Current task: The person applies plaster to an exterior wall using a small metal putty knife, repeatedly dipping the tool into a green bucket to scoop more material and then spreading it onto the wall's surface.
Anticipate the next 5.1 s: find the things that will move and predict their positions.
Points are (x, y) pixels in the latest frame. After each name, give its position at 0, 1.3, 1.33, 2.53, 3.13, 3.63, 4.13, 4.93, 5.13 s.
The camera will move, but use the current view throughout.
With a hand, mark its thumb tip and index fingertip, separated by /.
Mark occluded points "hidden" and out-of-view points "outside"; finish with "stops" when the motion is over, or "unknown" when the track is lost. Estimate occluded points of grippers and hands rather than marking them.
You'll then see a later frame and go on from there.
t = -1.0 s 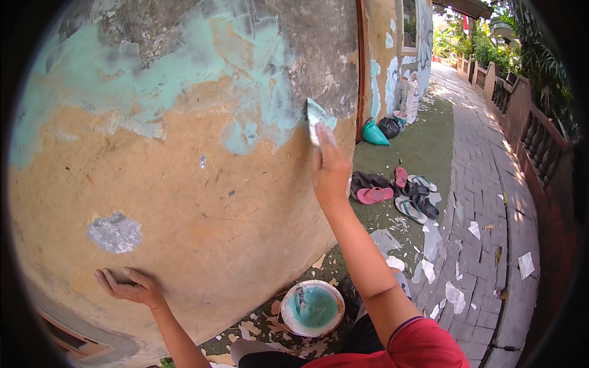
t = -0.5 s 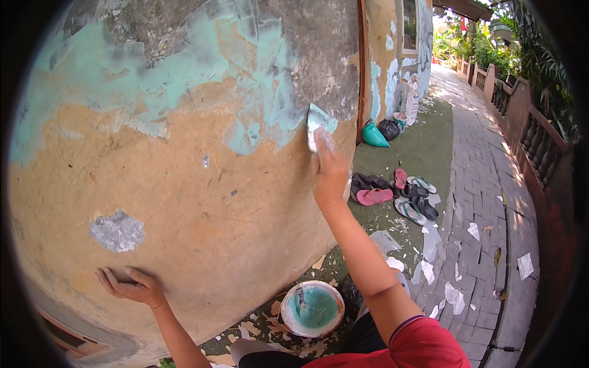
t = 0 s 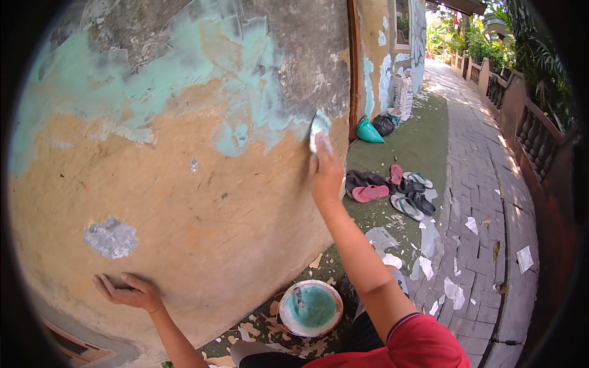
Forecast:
small metal putty knife: (319, 130) (313, 162) (314, 164) (312, 318) (310, 311) (318, 307) (318, 306) (354, 117) (332, 121)
right hand: (317, 158)/(319, 137) (318, 183)/(317, 165) (323, 181)/(323, 163) (319, 314)/(314, 312) (316, 313)/(313, 311) (322, 302)/(322, 299) (323, 301)/(319, 299) (355, 138)/(360, 122) (333, 144)/(335, 123)

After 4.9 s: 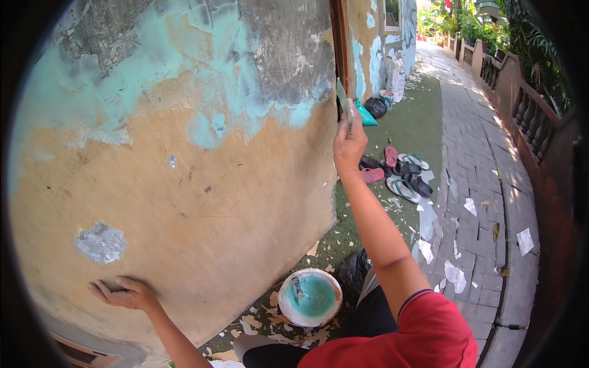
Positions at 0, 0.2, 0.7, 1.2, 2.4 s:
small metal putty knife: (343, 99) (321, 105) (331, 93) (329, 94) (335, 98)
right hand: (346, 121)/(350, 104) (323, 128)/(323, 107) (333, 122)/(333, 101) (331, 123)/(331, 101) (335, 126)/(339, 104)

